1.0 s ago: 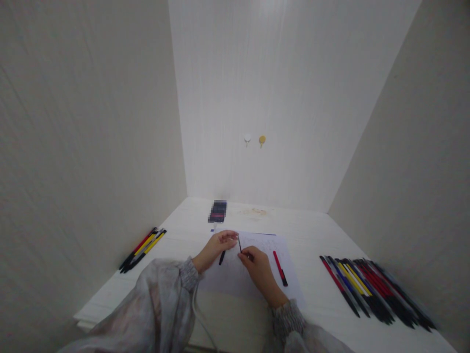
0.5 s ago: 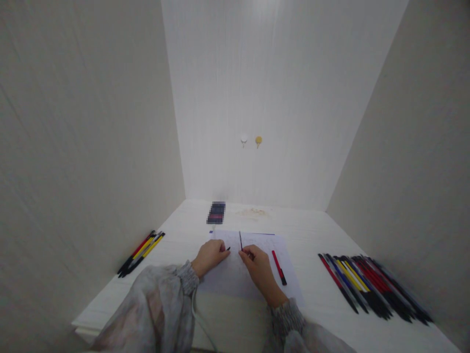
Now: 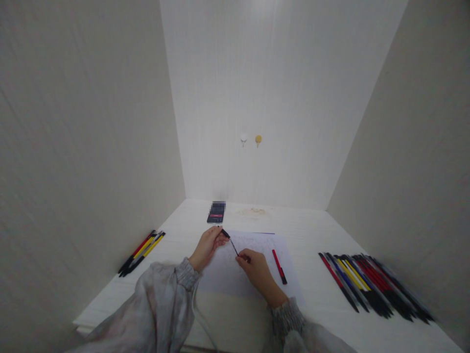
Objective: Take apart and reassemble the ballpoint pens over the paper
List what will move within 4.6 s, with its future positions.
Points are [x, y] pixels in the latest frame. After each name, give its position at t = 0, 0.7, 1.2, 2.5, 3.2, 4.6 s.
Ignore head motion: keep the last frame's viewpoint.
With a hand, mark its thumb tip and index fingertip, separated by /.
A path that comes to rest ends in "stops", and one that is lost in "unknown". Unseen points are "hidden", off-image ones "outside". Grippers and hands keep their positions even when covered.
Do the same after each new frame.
red pen barrel: [279, 266] [279, 266] [279, 266] [279, 266] [279, 266] [246, 257]
black pen grip tip: [225, 233] [236, 246] [236, 251] [225, 261] [227, 250] [222, 253]
thin ink refill: [235, 249] [243, 248] [243, 246] [229, 244] [229, 243] [223, 239]
left hand: [223, 227]/[223, 231] [234, 244]/[232, 245] [240, 253]/[244, 254] [240, 249]/[241, 253] [241, 254]/[240, 252] [237, 245]/[234, 247]
right hand: [239, 258]/[237, 261] [246, 248]/[245, 247] [263, 239]/[261, 232] [245, 252]/[240, 255] [243, 252]/[247, 252] [248, 258]/[244, 258]

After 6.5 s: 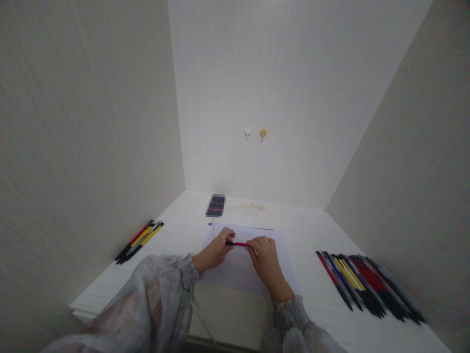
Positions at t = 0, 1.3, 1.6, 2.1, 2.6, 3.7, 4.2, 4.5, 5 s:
left hand: [232, 246]/[236, 237] [234, 246]/[236, 240] [232, 246]/[231, 241] [233, 248]/[232, 243] [234, 250]/[232, 245] [234, 248]/[237, 241] [233, 248]/[235, 237] stops

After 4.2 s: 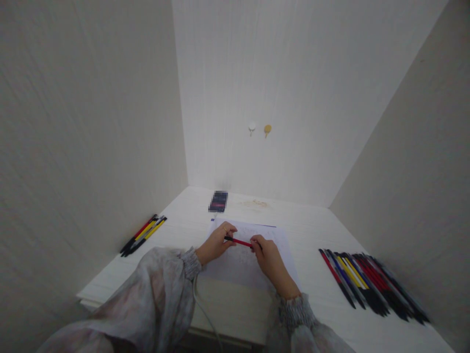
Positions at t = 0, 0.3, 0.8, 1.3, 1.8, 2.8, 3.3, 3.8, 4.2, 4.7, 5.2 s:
red pen barrel: [246, 244] [247, 244] [247, 245] [247, 248] [246, 250] [248, 243] [248, 239] [260, 234] [259, 234] [274, 238] [286, 248]
black pen grip tip: [229, 238] [229, 239] [230, 239] [230, 242] [230, 241] [229, 237] [229, 237] [238, 233] [237, 234] [254, 244] [262, 258]
right hand: [253, 243]/[249, 242] [251, 246]/[248, 244] [251, 246]/[247, 247] [252, 246]/[247, 247] [248, 247]/[246, 253] [251, 241]/[251, 247] [254, 236]/[254, 246] [269, 228]/[267, 236] [267, 229]/[266, 238] [289, 228]/[284, 230] [298, 236]/[295, 235]

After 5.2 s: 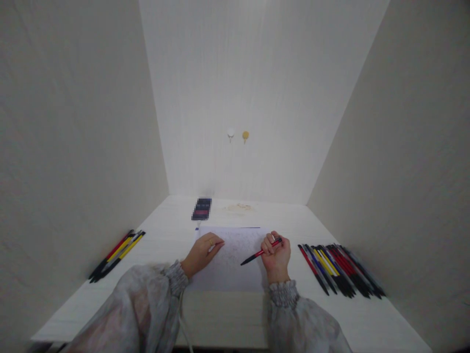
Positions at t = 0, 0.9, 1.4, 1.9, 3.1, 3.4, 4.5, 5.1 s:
red pen barrel: [269, 248] [276, 244] [280, 243] [280, 244] [279, 238] [276, 238] [273, 232] [273, 230]
black pen grip tip: [248, 261] [256, 251] [259, 249] [260, 250] [258, 231] [256, 240] [262, 244] [263, 245]
left hand: [222, 245]/[224, 244] [228, 263]/[231, 253] [226, 275]/[232, 251] stops
right hand: [279, 235]/[276, 235] [290, 235]/[286, 233] [293, 235]/[289, 234] [292, 235]/[290, 234] [266, 231]/[264, 232] [259, 234]/[257, 235] [261, 236]/[263, 244] [261, 237]/[264, 245]

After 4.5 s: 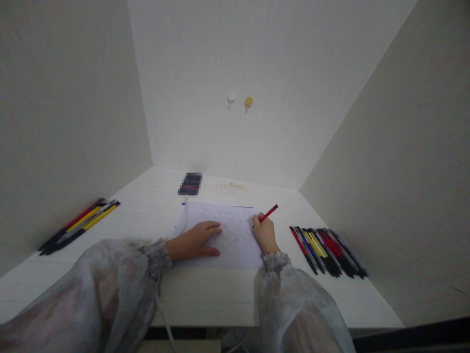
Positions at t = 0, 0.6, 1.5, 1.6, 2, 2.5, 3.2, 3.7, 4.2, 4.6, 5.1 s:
red pen barrel: [269, 213] [269, 212] [277, 217] [275, 216] [261, 227] [275, 216] [287, 220] [291, 222] [293, 220] [281, 209] [319, 227]
black pen grip tip: [256, 225] [256, 225] [254, 222] [252, 224] [231, 229] [256, 231] [261, 228] [265, 230] [267, 227] [266, 225] hidden
left hand: [218, 255]/[222, 230] [217, 255]/[224, 230] [217, 255]/[223, 230] [217, 255]/[223, 230] [222, 244]/[226, 228] [220, 252]/[225, 236] [219, 251]/[224, 238] [219, 250]/[225, 238] [219, 253]/[225, 238] [215, 263]/[228, 239] [216, 263]/[227, 239]
right hand: [255, 216]/[257, 225] [255, 217]/[257, 226] [264, 208]/[253, 221] [262, 209]/[251, 222] [240, 226]/[236, 228] [279, 205]/[265, 208] [301, 211]/[286, 222] [304, 213]/[291, 221] [304, 213]/[290, 216] [278, 209]/[278, 208] [322, 233]/[322, 233]

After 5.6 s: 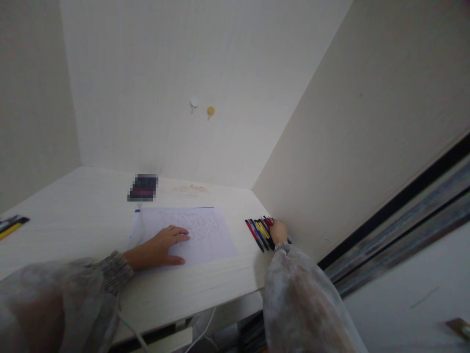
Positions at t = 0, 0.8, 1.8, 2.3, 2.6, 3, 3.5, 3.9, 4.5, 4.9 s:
clear white ballpoint pen: outside outside outside outside outside [76, 216] [186, 221] [186, 216] stops
left hand: [181, 262]/[191, 240] [182, 265]/[192, 240] [177, 238]/[179, 227] outside [2, 237]/outside [80, 220]/[74, 220] [184, 226]/[185, 221] [174, 216]/[175, 212] [174, 216]/[172, 218] [172, 215]/[171, 215]
right hand: [272, 227]/[272, 227] [272, 219]/[271, 220] [196, 217]/[195, 219] [200, 217]/[196, 219] [200, 218]/[196, 220] [199, 217]/[195, 220] [195, 214]/[193, 220] [204, 209]/[200, 215] [198, 215]/[199, 216] [203, 209]/[200, 213]

